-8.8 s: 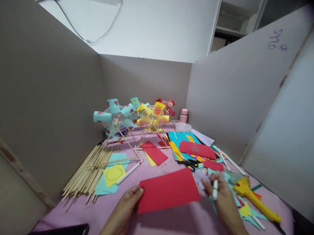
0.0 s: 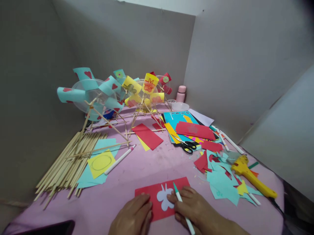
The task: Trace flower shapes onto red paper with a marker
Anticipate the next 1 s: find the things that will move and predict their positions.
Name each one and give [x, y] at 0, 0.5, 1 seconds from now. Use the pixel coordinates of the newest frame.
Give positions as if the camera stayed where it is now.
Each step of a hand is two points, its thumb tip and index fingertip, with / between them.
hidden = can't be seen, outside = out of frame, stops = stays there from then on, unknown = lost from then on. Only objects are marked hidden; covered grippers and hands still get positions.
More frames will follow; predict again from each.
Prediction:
white marker with green tip: [184, 209] [192, 203] [186, 211]
right hand: [174, 213]/[167, 204] [181, 205]/[176, 200] [176, 217]/[174, 214]

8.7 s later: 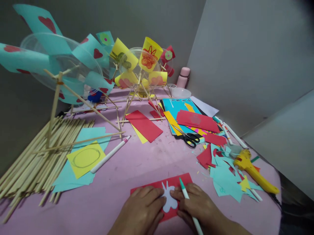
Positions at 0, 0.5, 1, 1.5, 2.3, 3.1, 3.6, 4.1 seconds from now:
white marker with green tip: [191, 208] [191, 215] [208, 213] [207, 211] [194, 212] [185, 203] [195, 200] [189, 205]
left hand: [162, 207]/[170, 203] [156, 208]/[163, 198] [169, 223]/[171, 206] [168, 223]/[170, 205] [171, 230]/[169, 204] [168, 219]/[169, 207] [169, 217]/[169, 206] [169, 216]/[168, 207]
right hand: [177, 203]/[179, 213] [180, 209]/[172, 210] [197, 206]/[188, 200] [196, 206]/[188, 204] [185, 215]/[177, 213] [174, 199]/[173, 206] [180, 198]/[177, 197] [175, 199]/[173, 207]

